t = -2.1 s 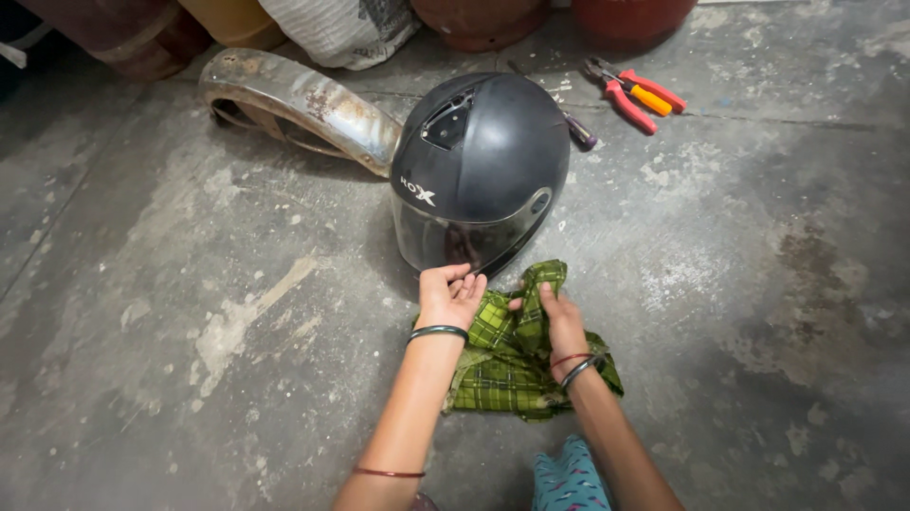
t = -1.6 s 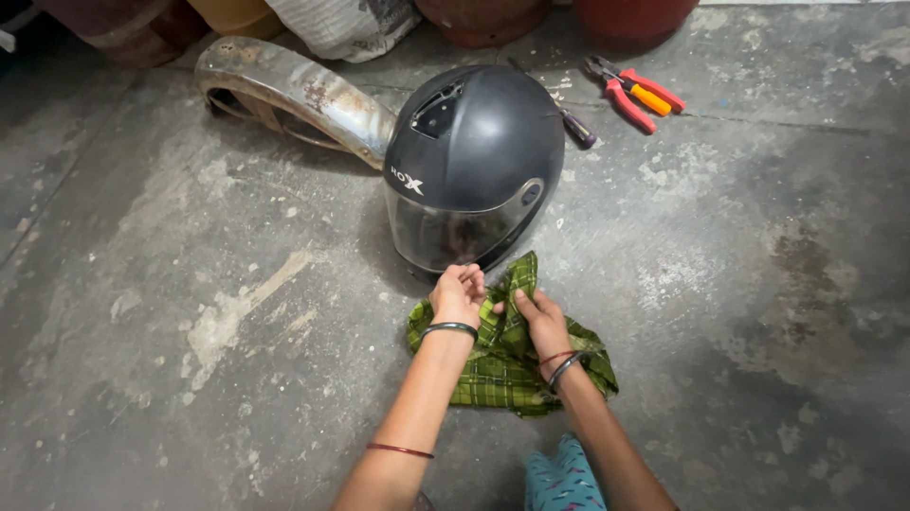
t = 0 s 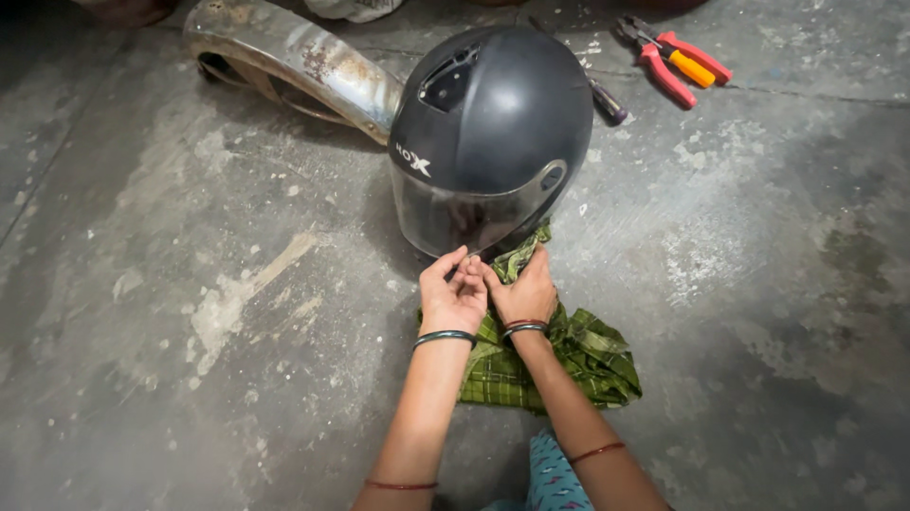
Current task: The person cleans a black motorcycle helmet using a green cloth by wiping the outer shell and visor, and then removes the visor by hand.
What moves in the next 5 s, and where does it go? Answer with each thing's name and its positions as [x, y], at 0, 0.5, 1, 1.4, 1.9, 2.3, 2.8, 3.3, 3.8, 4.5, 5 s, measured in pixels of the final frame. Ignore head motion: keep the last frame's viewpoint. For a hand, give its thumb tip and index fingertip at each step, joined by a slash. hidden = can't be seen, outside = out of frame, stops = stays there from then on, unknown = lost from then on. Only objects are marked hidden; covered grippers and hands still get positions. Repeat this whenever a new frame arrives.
black motorcycle helmet with clear visor: [489, 142] [505, 145] [532, 156] [530, 165] [528, 157] [530, 157] [533, 156] [542, 148] [533, 152] stops
left hand: [460, 246]/[466, 255] [477, 217]/[487, 230] [549, 239]/[558, 273] [586, 138]/[589, 125] [577, 160]/[591, 142] [583, 158]/[597, 140] [591, 171]/[603, 139] [544, 232]/[526, 226] [562, 246]/[541, 230] [521, 259]/[554, 185] [540, 244]/[568, 145]
right hand: [479, 264]/[541, 243] [520, 276]/[533, 264] [558, 275]/[541, 269] [584, 251]/[557, 231] [567, 248]/[561, 223] [560, 259]/[548, 209] [574, 260]/[583, 250] [575, 265]/[564, 211] [589, 261]/[572, 224] [635, 203]/[631, 150] [612, 141]/[616, 141]

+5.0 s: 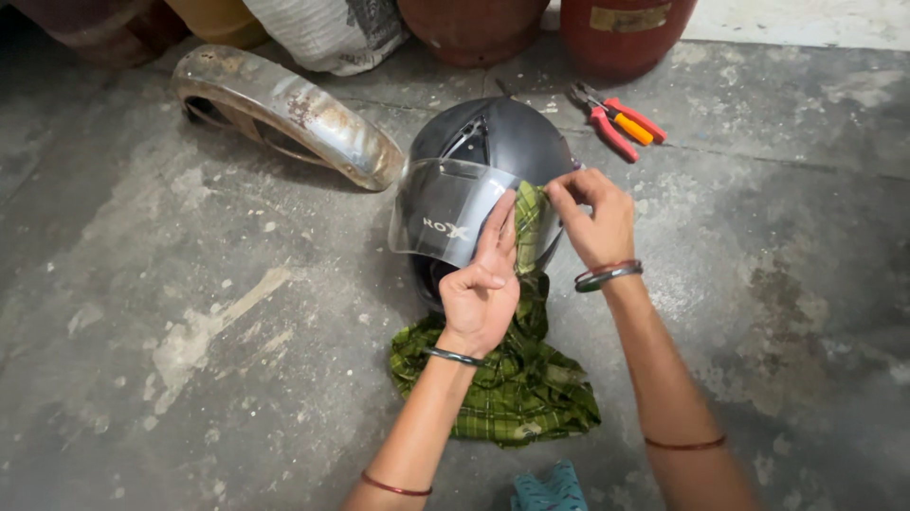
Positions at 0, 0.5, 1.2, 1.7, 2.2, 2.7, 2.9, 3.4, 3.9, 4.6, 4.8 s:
green checked cloth: [509, 363] [508, 369] [504, 367] [499, 364] [499, 369] [502, 363] [491, 373] [508, 366] [496, 374] [489, 370] [496, 372]
left hand: [487, 278]/[514, 193] [501, 308]/[512, 281] [572, 182]/[564, 152] [570, 189]/[562, 160] [566, 181]/[555, 154] [581, 191]/[561, 164] [569, 221]/[553, 196] [581, 161]/[569, 141] [573, 184]/[566, 157] [583, 207]/[569, 188] [569, 177]/[558, 161]
right hand: [554, 189]/[558, 189] [570, 150]/[579, 157] [511, 271]/[546, 253] [554, 272]/[557, 265] [550, 279]/[549, 273] [562, 271]/[568, 269] [546, 290]/[554, 287] [548, 274]/[550, 270] [539, 285]/[541, 285] [549, 282]/[555, 282] [541, 278]/[549, 280]

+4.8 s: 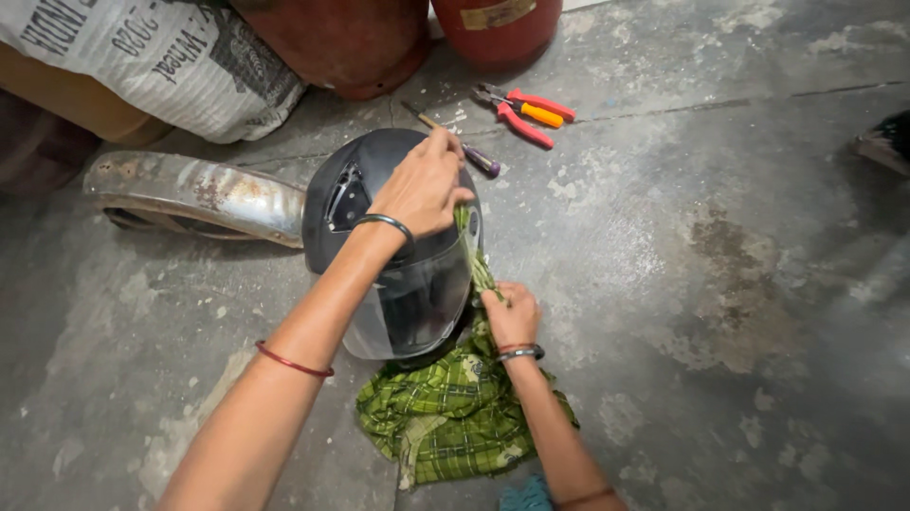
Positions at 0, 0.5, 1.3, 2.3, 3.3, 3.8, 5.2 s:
black motorcycle helmet with clear visor: [394, 244] [386, 244] [388, 243] [391, 245] [386, 243] [387, 244] [359, 258]
green checked cloth: [455, 402] [446, 402] [453, 398] [449, 404] [453, 391] [459, 390] [534, 322]
left hand: [464, 191]/[447, 179] [453, 183]/[429, 178] [436, 157]/[413, 157] [473, 202]/[448, 192] [451, 184]/[432, 179] [426, 146]/[407, 146] [378, 186]/[348, 150]
right hand: [485, 289]/[494, 287] [492, 287]/[492, 283] [481, 294]/[480, 294] [499, 287]/[506, 294] [489, 269]/[500, 267] [490, 276]/[483, 252] [595, 198]/[610, 189]

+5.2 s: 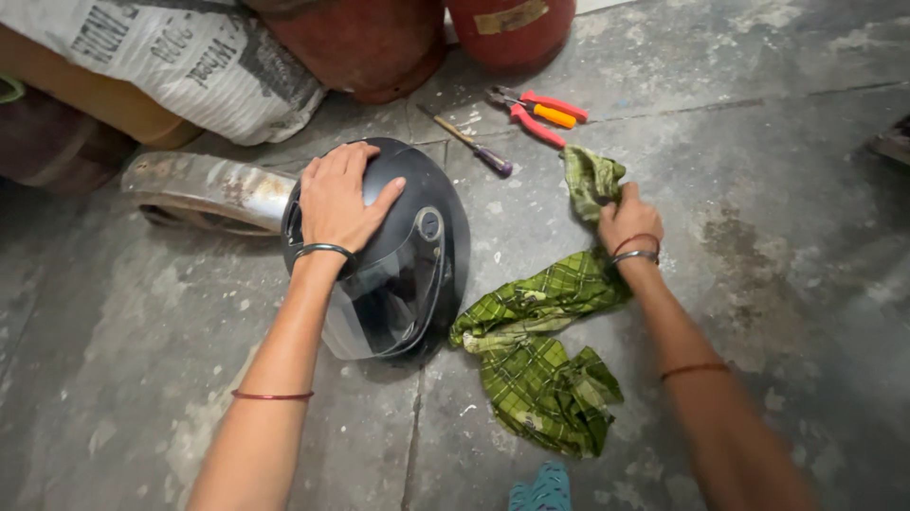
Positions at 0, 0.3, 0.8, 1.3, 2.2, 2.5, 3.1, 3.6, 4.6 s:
black motorcycle helmet with clear visor: [381, 251] [368, 252] [357, 248] [334, 250] [327, 260] [344, 252] [344, 238] [351, 234] [356, 234]
green checked cloth: [546, 324] [539, 341] [517, 319] [458, 336] [439, 333] [445, 352] [478, 327] [488, 328] [502, 329]
left hand: [402, 184]/[376, 151] [382, 182]/[343, 147] [343, 180]/[307, 149] [329, 188]/[288, 154] [311, 186]/[281, 170] [349, 173]/[315, 151] [347, 165]/[307, 149] [341, 161]/[297, 156] [341, 192]/[288, 162]
right hand: [609, 203]/[624, 195] [521, 222]/[537, 223] [459, 221]/[464, 220] [330, 276]/[328, 270] [346, 240]/[345, 242] [380, 182]/[383, 180] [400, 261]/[403, 262] [405, 256]/[415, 256] [465, 259]/[471, 242]

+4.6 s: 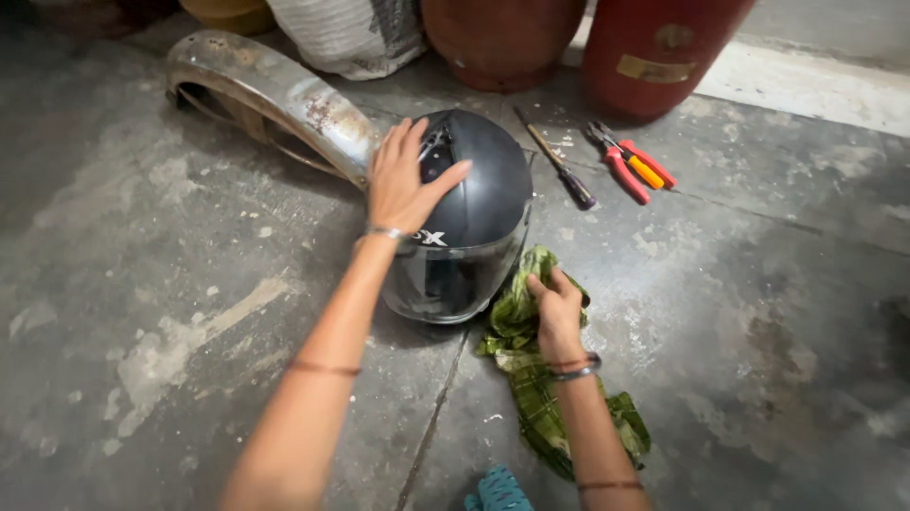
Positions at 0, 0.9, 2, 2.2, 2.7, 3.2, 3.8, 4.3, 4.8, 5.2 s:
black motorcycle helmet with clear visor: [455, 217] [467, 236] [470, 254] [468, 259] [476, 276] [482, 276] [490, 273] [498, 277] [485, 273] [476, 268]
green checked cloth: [540, 355] [564, 384] [593, 397] [592, 399] [593, 402] [594, 403] [598, 406] [606, 413] [597, 409] [588, 406]
left hand: [464, 172]/[413, 116] [483, 339]/[485, 253] [521, 365]/[499, 295] [519, 365]/[497, 299] [522, 398]/[512, 330] [526, 394]/[527, 312] [524, 397]/[529, 314] [530, 401]/[537, 313] [501, 391]/[512, 297] [482, 383]/[508, 283]
right hand: [529, 275]/[535, 260] [527, 317]/[506, 305] [551, 312]/[510, 307] [562, 307]/[527, 308] [551, 317]/[532, 310] [555, 334]/[541, 314] [545, 355]/[528, 324] [576, 342]/[549, 319] [534, 364]/[520, 322] [609, 312]/[615, 306]

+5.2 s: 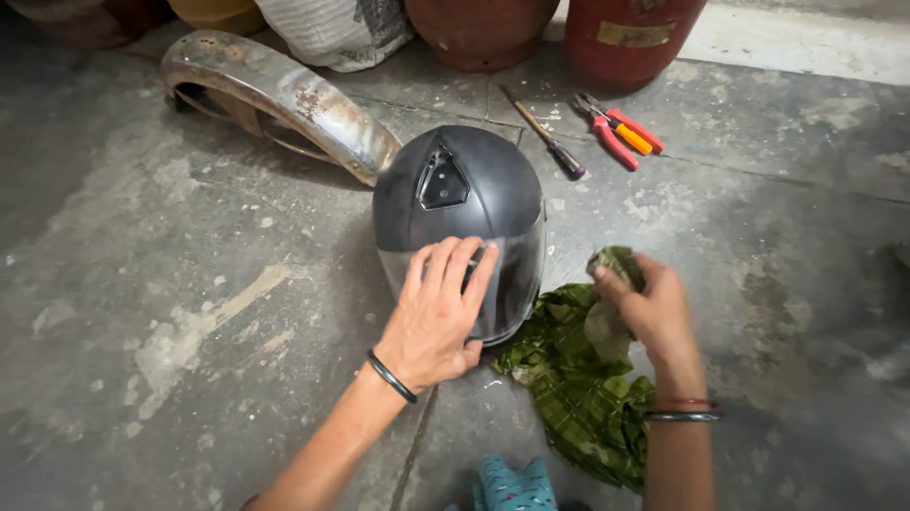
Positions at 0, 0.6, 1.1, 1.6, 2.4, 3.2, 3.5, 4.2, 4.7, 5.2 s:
black motorcycle helmet with clear visor: [459, 234] [466, 236] [472, 233] [473, 229] [432, 243] [446, 241] [452, 237] [456, 232] [461, 235] [456, 244]
green checked cloth: [583, 366] [572, 364] [572, 361] [575, 358] [551, 346] [563, 346] [571, 345] [575, 348] [576, 349] [571, 343]
left hand: [474, 345]/[490, 244] [486, 317]/[466, 200] [475, 277]/[446, 163] [487, 258]/[444, 162] [400, 295]/[414, 194] [427, 300]/[431, 208] [448, 299]/[441, 203] [454, 301]/[446, 202] [458, 301]/[454, 193] [435, 324]/[407, 193]
right hand: [597, 273]/[603, 268] [540, 289]/[551, 221] [544, 255]/[554, 201] [590, 270]/[611, 240] [538, 207]/[516, 191] [559, 198]/[548, 183] [527, 174]/[522, 167] [571, 189]/[556, 185] [556, 180]/[540, 171] [557, 143]/[528, 131]

